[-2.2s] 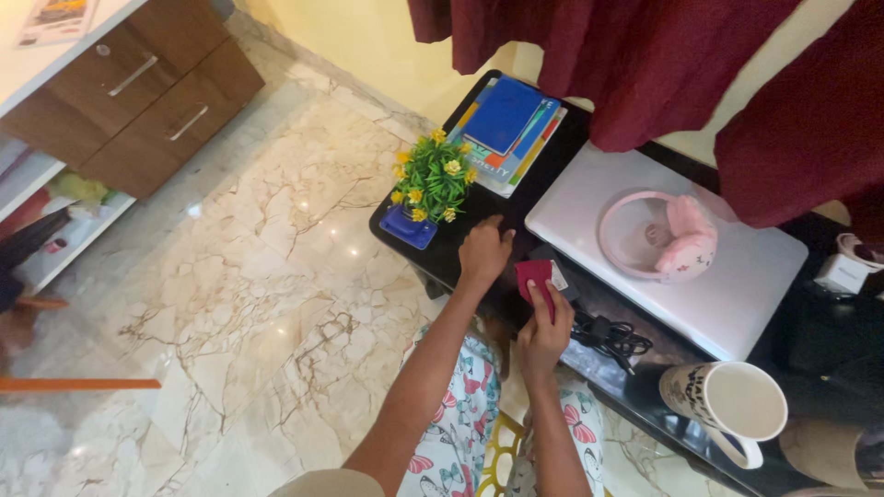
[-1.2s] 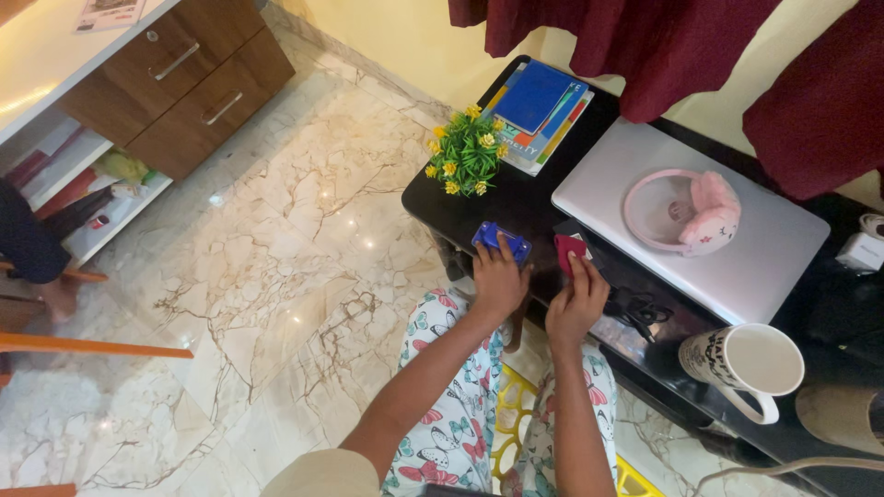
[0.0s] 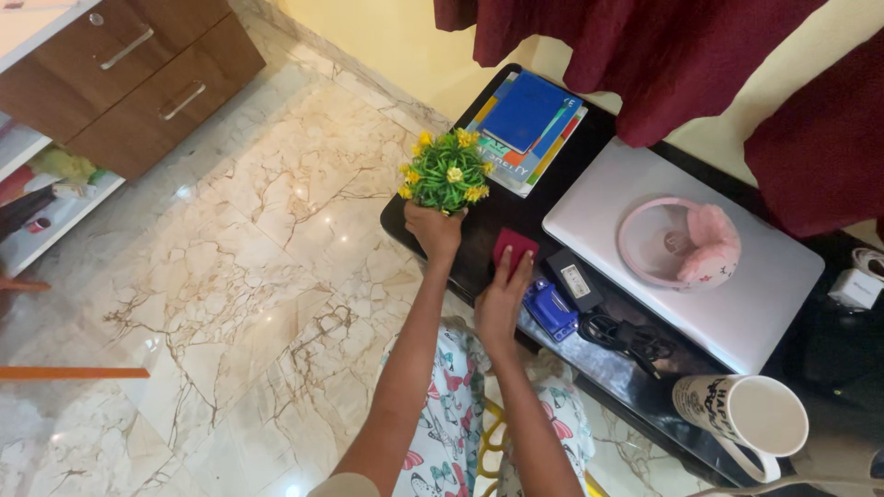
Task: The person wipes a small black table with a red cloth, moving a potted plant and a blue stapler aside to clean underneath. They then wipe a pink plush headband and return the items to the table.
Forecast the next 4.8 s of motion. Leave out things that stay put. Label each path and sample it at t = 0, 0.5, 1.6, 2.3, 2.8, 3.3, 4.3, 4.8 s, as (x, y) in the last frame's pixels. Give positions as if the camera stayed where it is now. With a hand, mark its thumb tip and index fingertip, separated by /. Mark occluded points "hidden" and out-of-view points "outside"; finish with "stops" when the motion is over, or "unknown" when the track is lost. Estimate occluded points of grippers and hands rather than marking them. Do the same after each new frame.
red cloth: (514, 251) (505, 253) (514, 239) (475, 198) (434, 172) (431, 201) (511, 231) (481, 256)
potted plant with yellow flowers: (446, 174) (447, 164) (430, 176) (351, 178) (348, 181) (368, 190) (421, 192) (433, 182)
left hand: (467, 208)/(417, 195) (472, 195)/(408, 182) (411, 207)/(415, 202) (352, 224)/(355, 214) (349, 228)/(355, 217) (365, 231)/(370, 220) (407, 220)/(412, 217) (421, 214)/(418, 203)
right hand: (493, 283)/(511, 246) (465, 274)/(496, 248) (480, 251)/(508, 229) (436, 211)/(469, 186) (402, 208)/(418, 165) (404, 237)/(412, 206) (466, 248)/(509, 222) (439, 289)/(470, 244)

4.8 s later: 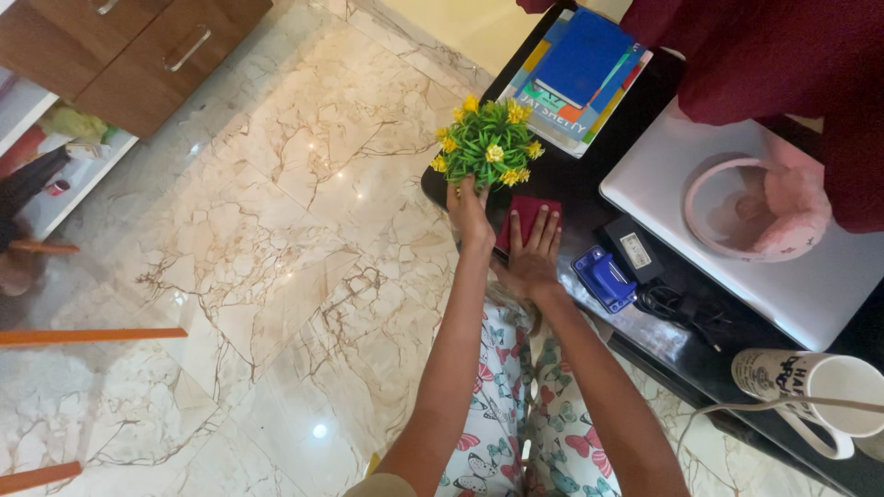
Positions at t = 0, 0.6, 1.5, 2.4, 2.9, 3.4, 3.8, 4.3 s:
red cloth: (530, 224) (555, 172) (443, 200) (554, 254) hidden hidden hidden hidden
blue stapler / hole punch: (605, 279) (605, 279) (605, 279) (605, 279) (605, 279) (618, 279) (538, 226) (481, 190)
potted plant with yellow flowers: (488, 145) (493, 133) (508, 136) stops
left hand: (468, 179)/(463, 167) (471, 167)/(472, 158) (402, 227)/(416, 200) (540, 270)/(535, 269) (577, 290)/(572, 280) (627, 306)/(618, 257) (553, 248)/(531, 208) (492, 213)/(468, 177)
right hand: (486, 259)/(518, 211) (498, 208)/(547, 159) (424, 252)/(432, 201) (538, 291)/(543, 252) (549, 324)/(553, 316) (533, 331)/(542, 305) (542, 326)/(547, 321) (539, 324)/(546, 316)

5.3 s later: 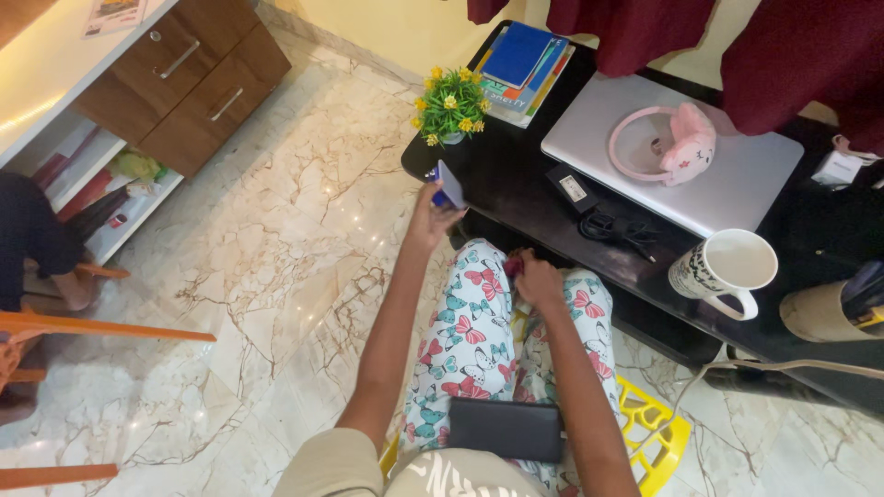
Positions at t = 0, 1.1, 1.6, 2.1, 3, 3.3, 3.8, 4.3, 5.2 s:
red cloth: (514, 265) (508, 279) (521, 270) (549, 258) (548, 258) (545, 262) (561, 284) (582, 289) (554, 269)
blue stapler / hole punch: (446, 186) (539, 255) (547, 256) (519, 263) (521, 265) (527, 266) (553, 266) (558, 267) (538, 287)
left hand: (439, 183)/(436, 182) (499, 247)/(527, 234) (498, 247)/(526, 240) (501, 253)/(527, 243) (507, 251)/(529, 248) (518, 253)/(542, 240) (527, 252)/(551, 241) (553, 267)/(550, 254) (534, 264)/(535, 263)
right hand: (521, 273)/(524, 255) (514, 301)/(497, 274) (520, 297)/(513, 262) (545, 287)/(555, 247) (542, 287)/(550, 245) (546, 294)/(549, 245) (554, 277)/(571, 253) (578, 273)/(590, 261) (566, 298)/(551, 261)

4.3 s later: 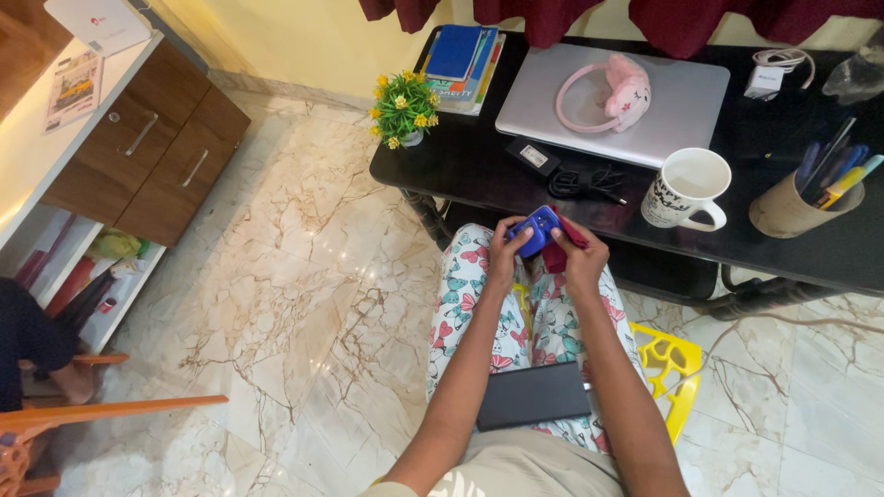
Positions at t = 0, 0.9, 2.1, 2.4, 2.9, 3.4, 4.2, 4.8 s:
red cloth: (561, 246) (531, 234) (523, 257) (524, 259) (527, 262) (531, 264) (522, 268) (529, 263)
blue stapler / hole punch: (533, 231) (522, 256) (503, 247) (501, 252) (501, 253) (503, 255) (507, 243) (511, 293)
left hand: (529, 232)/(524, 222) (513, 236)/(514, 236) (470, 218)/(500, 199) (470, 218)/(504, 212) (474, 223)/(496, 221) (476, 225)/(493, 225) (494, 221)/(514, 234) (513, 225)/(535, 242)
right hand: (553, 232)/(561, 218) (548, 258)/(526, 226) (504, 303)/(511, 249) (519, 275)/(509, 261) (519, 273)/(514, 257) (529, 270)/(522, 261) (504, 296)/(498, 261) (521, 299)/(520, 253)

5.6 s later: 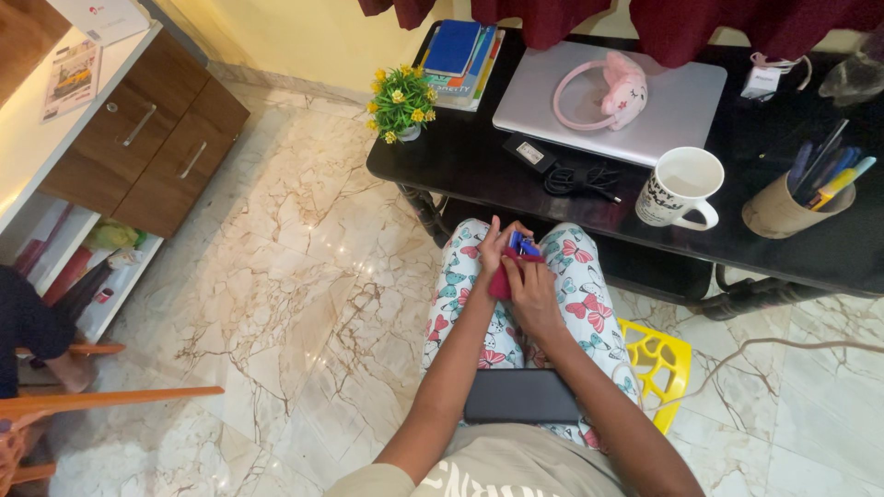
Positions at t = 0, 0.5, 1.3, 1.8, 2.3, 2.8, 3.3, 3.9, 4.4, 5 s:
red cloth: (512, 273) (537, 280) (549, 268) (528, 252) (513, 253) (515, 251) (515, 247) (540, 249) (538, 267) (535, 261)
blue stapler / hole punch: (524, 246) (513, 261) (539, 245) (511, 252) (502, 255) (493, 257) (498, 242) (514, 248) (503, 245) (510, 242)
left hand: (492, 217)/(524, 235) (477, 218)/(506, 234) (505, 223)/(531, 237) (492, 220)/(511, 233) (494, 219)/(513, 238) (479, 216)/(503, 231) (477, 218)/(512, 230) (503, 226)/(530, 229) (484, 227)/(517, 229) (486, 219)/(511, 222)
right hand: (516, 288)/(509, 257) (510, 297)/(528, 253) (527, 271)/(548, 248) (507, 276)/(538, 237) (496, 282)/(500, 248) (509, 284)/(506, 263) (500, 273)/(519, 241) (533, 250)/(537, 257) (536, 251)/(538, 255) (518, 261)/(535, 258)

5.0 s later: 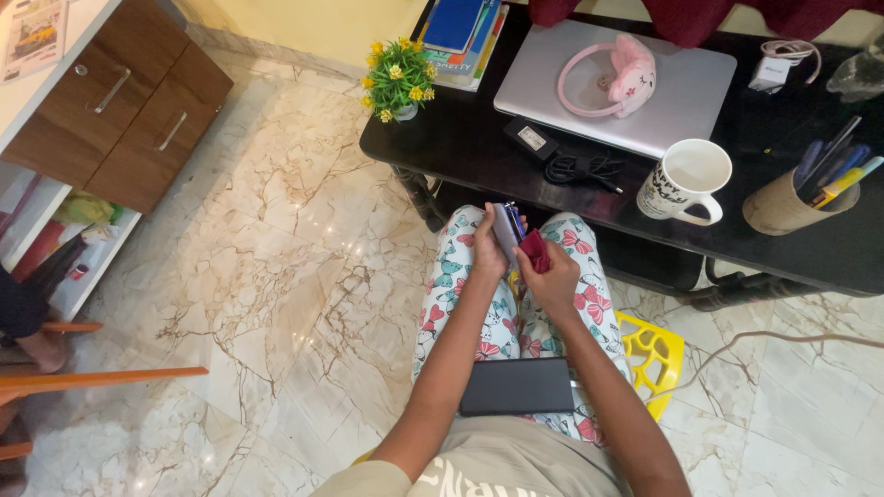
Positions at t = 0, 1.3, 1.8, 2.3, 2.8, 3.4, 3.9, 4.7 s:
red cloth: (535, 251) (556, 251) (530, 255) (503, 169) (444, 127) (473, 133) (509, 191) (388, 161)
blue stapler / hole punch: (508, 229) (509, 236) (475, 228) (460, 230) (458, 232) (469, 228) (470, 233) (433, 239)
left hand: (484, 205)/(510, 209) (504, 211)/(515, 214) (441, 210)/(469, 211) (428, 216)/(454, 212) (424, 218)/(451, 214) (437, 212)/(461, 208) (437, 218)/(462, 214) (418, 213)/(430, 221)
right hand: (517, 251)/(534, 248) (571, 230)/(567, 232) (530, 238)/(539, 253) (519, 191)/(502, 161) (426, 154)/(435, 129) (465, 159)/(466, 130) (509, 219)/(498, 193) (397, 187)/(386, 180)

